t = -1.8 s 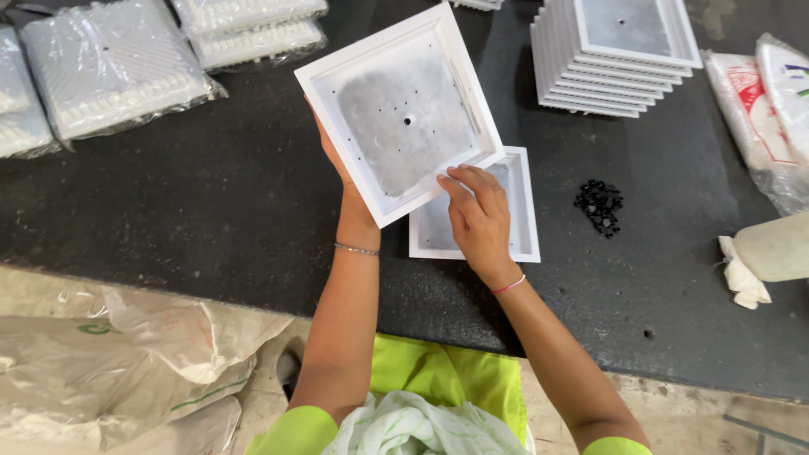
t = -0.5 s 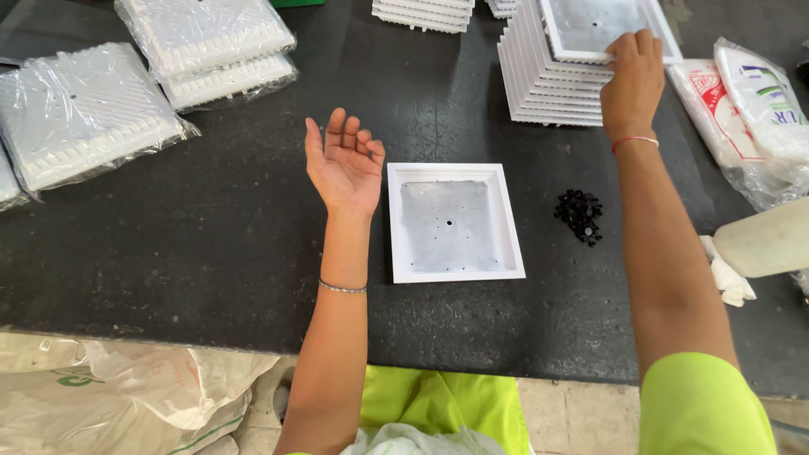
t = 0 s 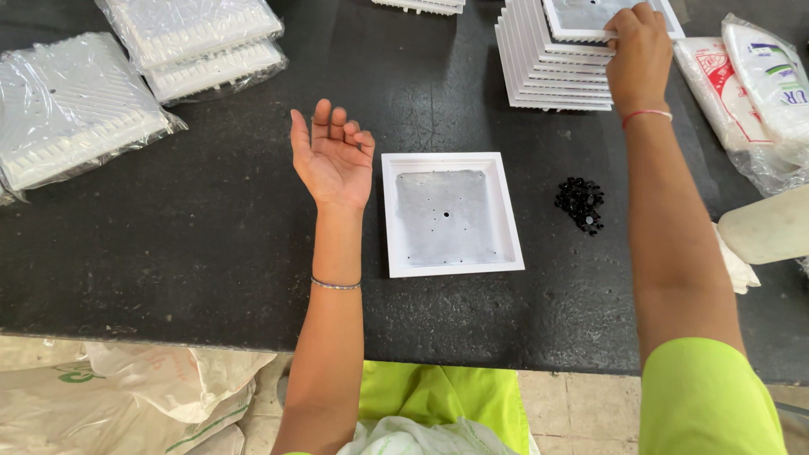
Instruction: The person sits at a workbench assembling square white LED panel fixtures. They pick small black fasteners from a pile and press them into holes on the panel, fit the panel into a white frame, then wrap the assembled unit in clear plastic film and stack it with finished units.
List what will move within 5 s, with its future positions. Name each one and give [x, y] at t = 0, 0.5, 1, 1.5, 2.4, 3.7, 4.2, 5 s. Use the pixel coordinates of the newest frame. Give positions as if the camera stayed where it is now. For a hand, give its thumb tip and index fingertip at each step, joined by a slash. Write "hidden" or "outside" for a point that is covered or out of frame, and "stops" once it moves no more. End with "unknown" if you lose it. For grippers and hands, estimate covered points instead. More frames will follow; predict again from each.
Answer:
white square panel housing: [609, 8] [607, 19] hidden hidden hidden hidden hidden [772, 54]
white square panel housing: [450, 214] [450, 214] [450, 214] [450, 214] [470, 210] stops
left hand: [293, 114]/[323, 108] [298, 116]/[328, 110] [367, 138]/[360, 134] [385, 186]/[391, 167] [405, 205]/[422, 172] [402, 214]/[417, 158] [404, 209]/[412, 160] [409, 173]/[402, 159]
right hand: [620, 42]/[611, 36] [607, 50]/[612, 32] [541, 180]/[538, 166] [544, 207]/[533, 185] [547, 212]/[532, 196] [539, 214]/[523, 199] [539, 214]/[524, 200] [527, 199]/[525, 185]

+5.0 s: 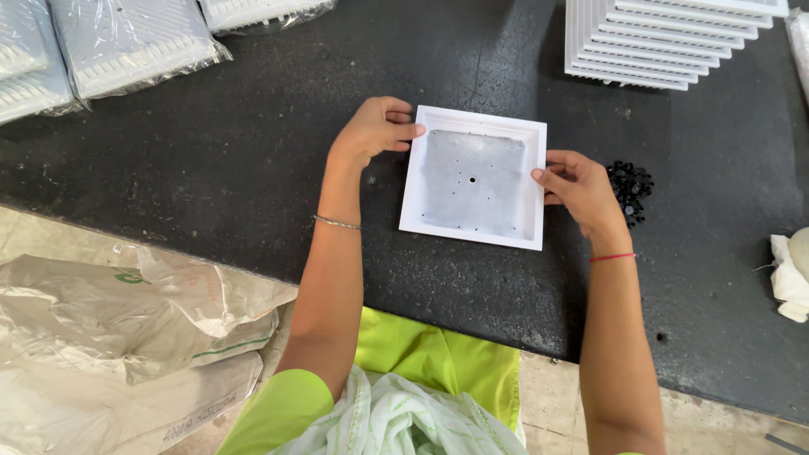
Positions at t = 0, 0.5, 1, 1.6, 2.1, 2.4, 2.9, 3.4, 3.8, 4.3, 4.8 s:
white square panel housing: [475, 178] [496, 147] [504, 141] [506, 144] [508, 142] [506, 143] [506, 144] [508, 142] [508, 143] [484, 156] [481, 182]
left hand: [419, 128]/[416, 113] [433, 104]/[436, 66] [431, 100]/[431, 63] [427, 85]/[427, 67] [423, 77]/[425, 70] [420, 85]/[424, 72] [428, 79]/[424, 78] [431, 103]/[428, 88] [443, 118]/[440, 102] [420, 91]/[416, 86] [426, 110]/[426, 113]
right hand: [536, 173]/[539, 158] [562, 154]/[574, 126] [572, 153]/[589, 123] [573, 161]/[589, 130] [574, 161]/[592, 131] [574, 162]/[591, 131] [574, 162]/[590, 132] [577, 155]/[594, 125] [577, 151]/[594, 122] [557, 162]/[570, 132] [542, 174]/[546, 153]

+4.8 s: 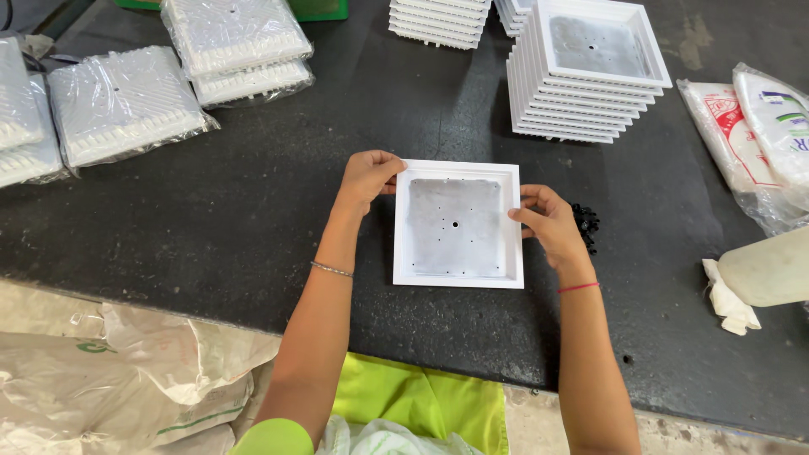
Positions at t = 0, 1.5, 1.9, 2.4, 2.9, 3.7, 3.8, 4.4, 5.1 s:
white square panel housing: [458, 224] [488, 211] [488, 211] [488, 211] [479, 236] [470, 237] [472, 236] [480, 190] [465, 223]
left hand: [402, 162]/[402, 165] [631, 262]/[647, 226] [583, 348]/[580, 318] [488, 275]/[488, 261] [401, 214]/[430, 199] [399, 227]/[415, 229] [402, 223]/[416, 226] [409, 213]/[412, 192] [409, 212]/[412, 205]
right hand: [512, 213]/[514, 195] [549, 194]/[551, 184] [535, 191]/[540, 173] [527, 224]/[532, 204] [542, 221]/[539, 197] [533, 233]/[516, 215] [536, 233]/[520, 215] [551, 214]/[544, 210] [525, 227]/[517, 234]

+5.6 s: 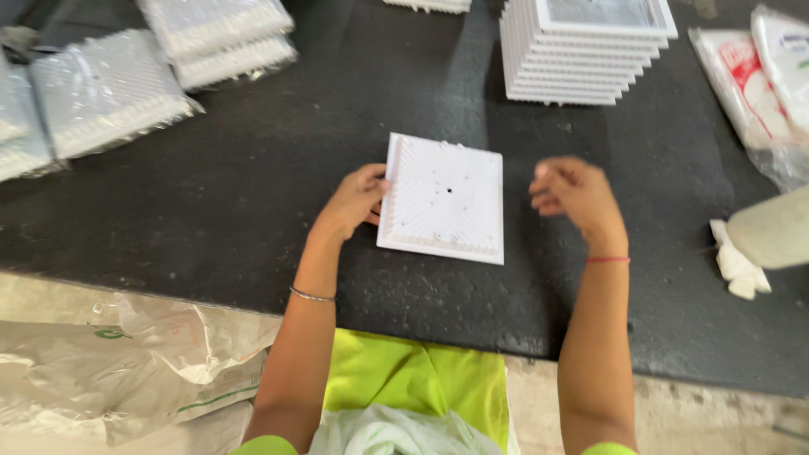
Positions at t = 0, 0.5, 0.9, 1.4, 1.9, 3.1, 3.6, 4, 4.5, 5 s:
white square panel housing: [445, 198] [430, 203] [428, 203] [381, 179] [384, 176] [431, 197] [429, 199] [430, 201] stops
left hand: [389, 181]/[392, 172] [380, 171]/[377, 181] [377, 172]/[374, 181] [352, 153]/[348, 159] [354, 146]/[352, 145] [374, 159]/[367, 166] [371, 162]/[364, 171] [374, 164]/[367, 172] [380, 163]/[372, 173] [383, 161]/[374, 173]
right hand: [545, 169]/[541, 169] [579, 172]/[585, 167] [548, 176]/[552, 172] [532, 170]/[534, 167] [522, 169]/[523, 169] [530, 172]/[535, 167] [533, 173]/[535, 165] [525, 172]/[529, 165] [435, 196]/[430, 183] [434, 197]/[429, 184]

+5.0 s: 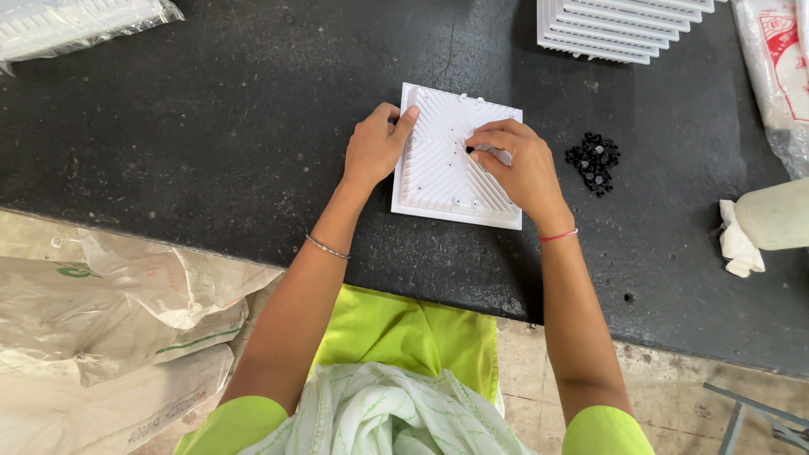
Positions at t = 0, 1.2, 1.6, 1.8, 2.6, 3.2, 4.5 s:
white square panel housing: [459, 157] [458, 156] [459, 152] [460, 151] outside outside hidden
small black fastener: [469, 149] hidden [466, 148] [465, 149] [562, 13] outside hidden
left hand: [416, 111]/[401, 123] [405, 103]/[391, 121] [398, 113]/[393, 120] [395, 121]/[396, 117] [385, 86]/[373, 61] [383, 67]/[380, 51] [408, 63]/[409, 63]
right hand: [474, 157]/[471, 142] [463, 153]/[451, 76] [467, 138]/[478, 60] [522, 118]/[527, 106] [641, 4]/outside outside [549, 12]/[542, 2]

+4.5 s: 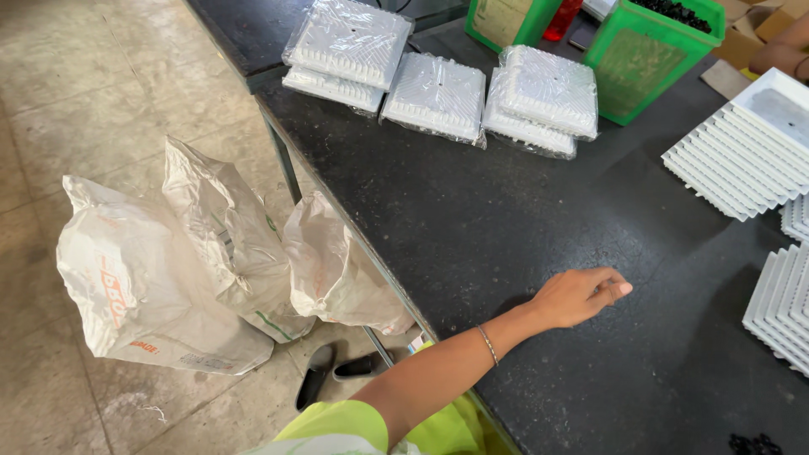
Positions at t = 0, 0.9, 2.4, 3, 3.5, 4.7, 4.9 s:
plastic-wrapped pack of white panels: [549, 91] [549, 91] [611, 190] [620, 375] [615, 357] [657, 410] [656, 406]
left hand: [626, 291]/[619, 287] [631, 273]/[626, 251] [551, 162]/[552, 168] [584, 301]/[574, 304] [677, 339]/[682, 263] [695, 416]/[703, 374] [684, 432]/[696, 376]
right hand: [768, 331]/[765, 319] [752, 432]/[751, 421] [715, 401]/[721, 391] [709, 441]/[700, 422] [673, 452]/[671, 422] [716, 437]/[750, 418] [710, 431]/[747, 415]

